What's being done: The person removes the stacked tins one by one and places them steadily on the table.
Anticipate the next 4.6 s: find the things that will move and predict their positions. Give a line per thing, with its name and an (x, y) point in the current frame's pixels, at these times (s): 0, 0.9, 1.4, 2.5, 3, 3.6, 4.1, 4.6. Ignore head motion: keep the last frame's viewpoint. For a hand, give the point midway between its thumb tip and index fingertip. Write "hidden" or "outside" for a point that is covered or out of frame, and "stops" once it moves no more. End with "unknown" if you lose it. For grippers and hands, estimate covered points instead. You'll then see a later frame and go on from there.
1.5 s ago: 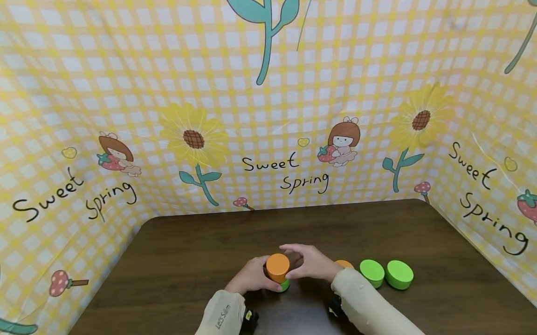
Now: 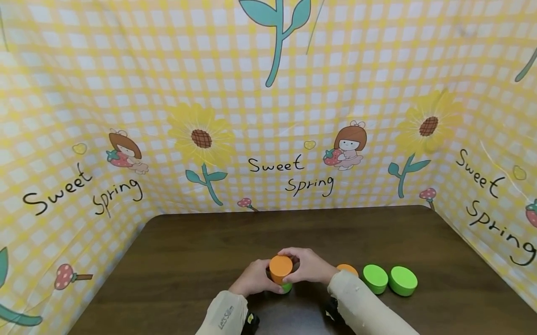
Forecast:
orange round tin: (281, 269) (288, 269) (294, 269) (319, 269) (340, 266) (361, 267) (367, 268) (380, 268)
right hand: (271, 266) (277, 266) (283, 266) (308, 265) (328, 263) (347, 264) (354, 266) (366, 265)

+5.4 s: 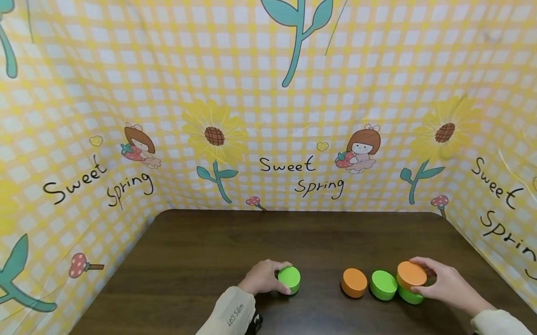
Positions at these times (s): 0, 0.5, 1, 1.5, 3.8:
orange round tin: (411, 276) (425, 279) (447, 285) (448, 286) hidden
green round tin: (289, 280) (289, 280) (289, 280) (289, 280) (300, 278)
right hand: (397, 273) (412, 276) (432, 280) (433, 282) unknown

